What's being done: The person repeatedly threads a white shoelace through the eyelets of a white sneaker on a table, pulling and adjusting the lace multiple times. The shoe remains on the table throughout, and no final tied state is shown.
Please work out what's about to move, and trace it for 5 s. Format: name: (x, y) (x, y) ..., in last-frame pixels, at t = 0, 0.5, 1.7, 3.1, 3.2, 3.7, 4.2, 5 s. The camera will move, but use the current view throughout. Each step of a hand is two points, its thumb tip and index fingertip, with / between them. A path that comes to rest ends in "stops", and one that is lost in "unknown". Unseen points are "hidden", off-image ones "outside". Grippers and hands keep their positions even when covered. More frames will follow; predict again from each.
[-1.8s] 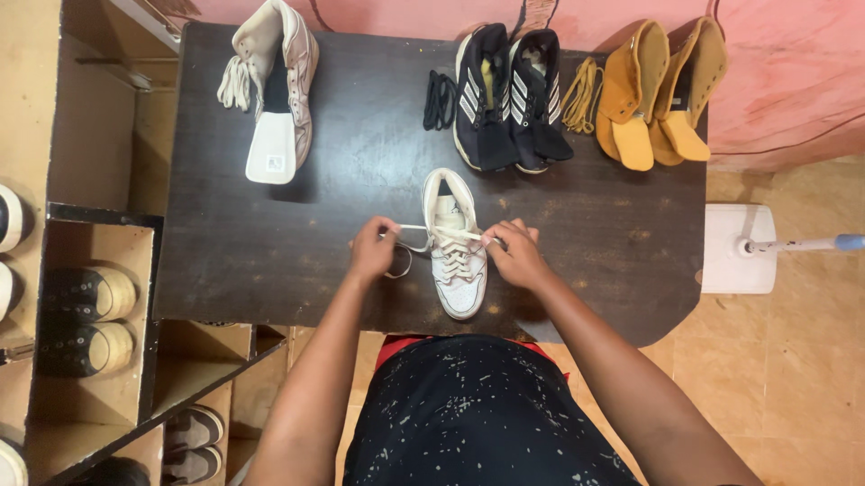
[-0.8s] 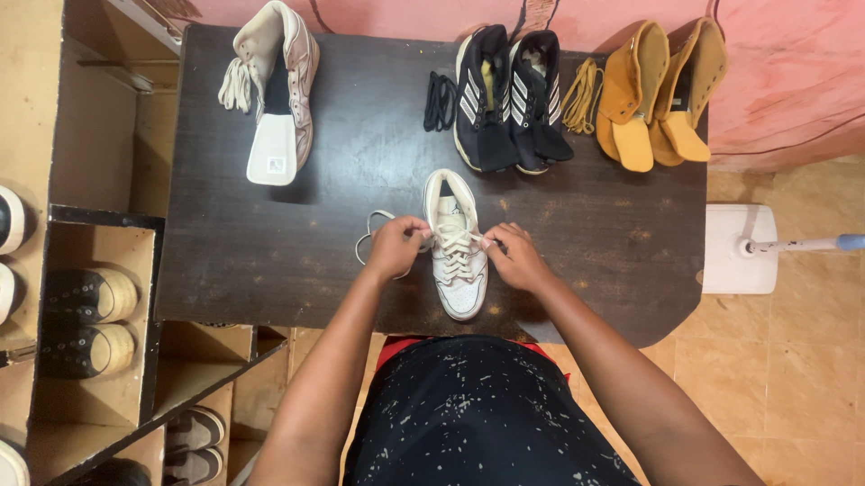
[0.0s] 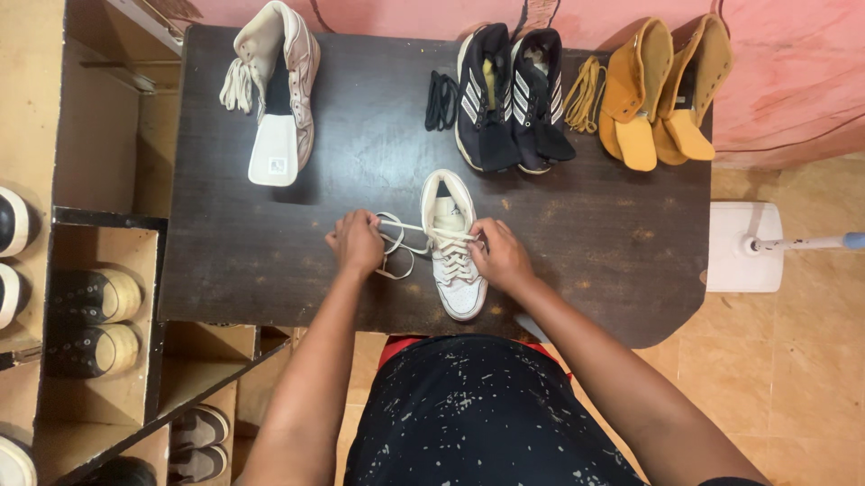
white shoelace: (430, 238) (431, 237) (439, 238) (424, 237) (432, 253) (443, 243) (459, 244) (476, 251)
white laced sneaker: (454, 246) (451, 244) (454, 242) (453, 245) (454, 245) (458, 248) (458, 249) (463, 264)
left hand: (373, 223)/(374, 222) (390, 224)/(387, 207) (429, 228)/(427, 227) (449, 259)/(444, 255) (452, 262)/(444, 252) (426, 268)/(424, 249) (444, 246)/(448, 237) (474, 259)/(475, 254)
right hand: (471, 247)/(476, 232) (467, 246)/(478, 220) (460, 239)/(478, 224) (448, 257)/(439, 235) (451, 250)/(439, 231) (473, 218)/(470, 213) (489, 233)/(488, 235) (505, 214)/(496, 218)

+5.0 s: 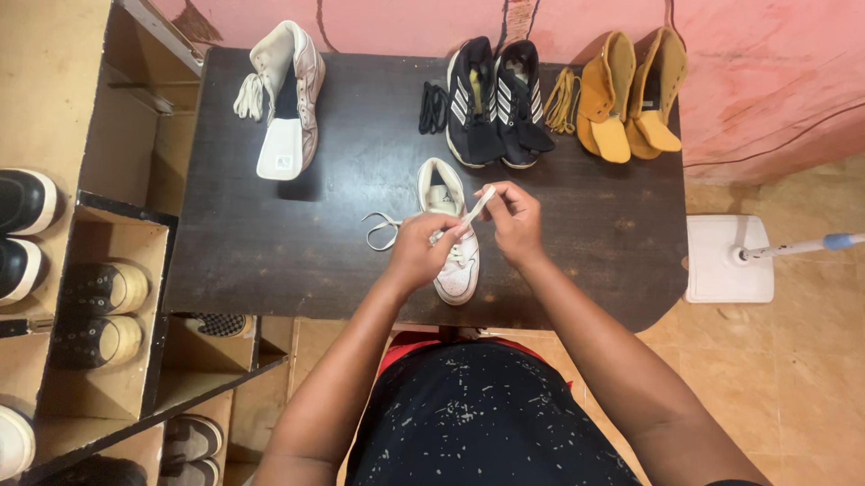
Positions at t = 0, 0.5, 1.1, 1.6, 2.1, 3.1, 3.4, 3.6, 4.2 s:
white shoelace: (462, 225) (447, 237) (428, 233) (442, 237) (434, 230) (403, 232) stops
left hand: (460, 230)/(461, 226) (413, 269)/(412, 268) (380, 275)/(380, 272) (457, 242)/(453, 222) (447, 228)/(442, 226) (448, 218)/(447, 217) (449, 216)/(446, 217) (450, 215)/(450, 216) (453, 230)/(456, 212)
right hand: (488, 193)/(480, 198) (494, 187)/(480, 187) (487, 198)/(484, 183) (462, 233)/(458, 202) (468, 215)/(475, 207) (465, 213)/(463, 218) (462, 213)/(460, 217) (463, 217)/(462, 219) (469, 220)/(469, 217)

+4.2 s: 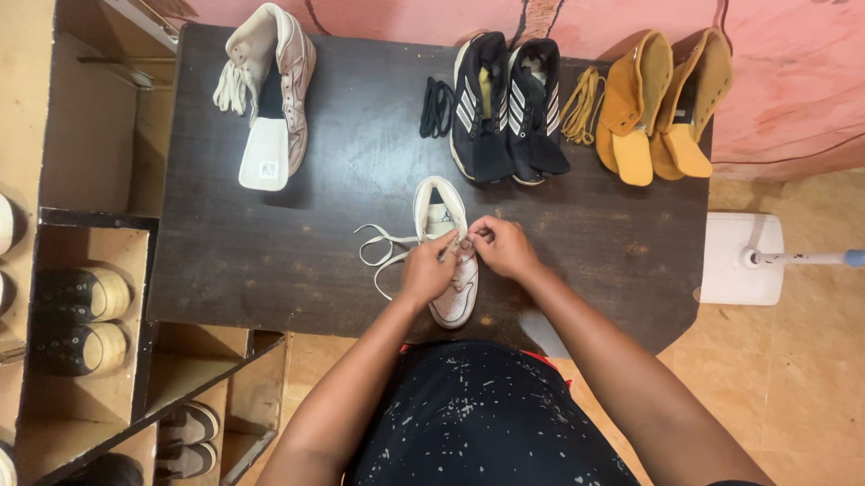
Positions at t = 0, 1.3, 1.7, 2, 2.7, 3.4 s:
white shoelace: (400, 246) (440, 255) (444, 250) (447, 251) (446, 250) (454, 245)
left hand: (455, 251)/(458, 229) (431, 259)/(427, 254) (430, 259)/(427, 257) (431, 259)/(426, 257) (427, 258)/(423, 254) (423, 261)/(416, 250)
right hand: (472, 236)/(472, 232) (468, 242)/(470, 234) (506, 220)/(506, 219) (498, 234)/(501, 215) (502, 218)/(501, 218) (593, 205)/(595, 204)

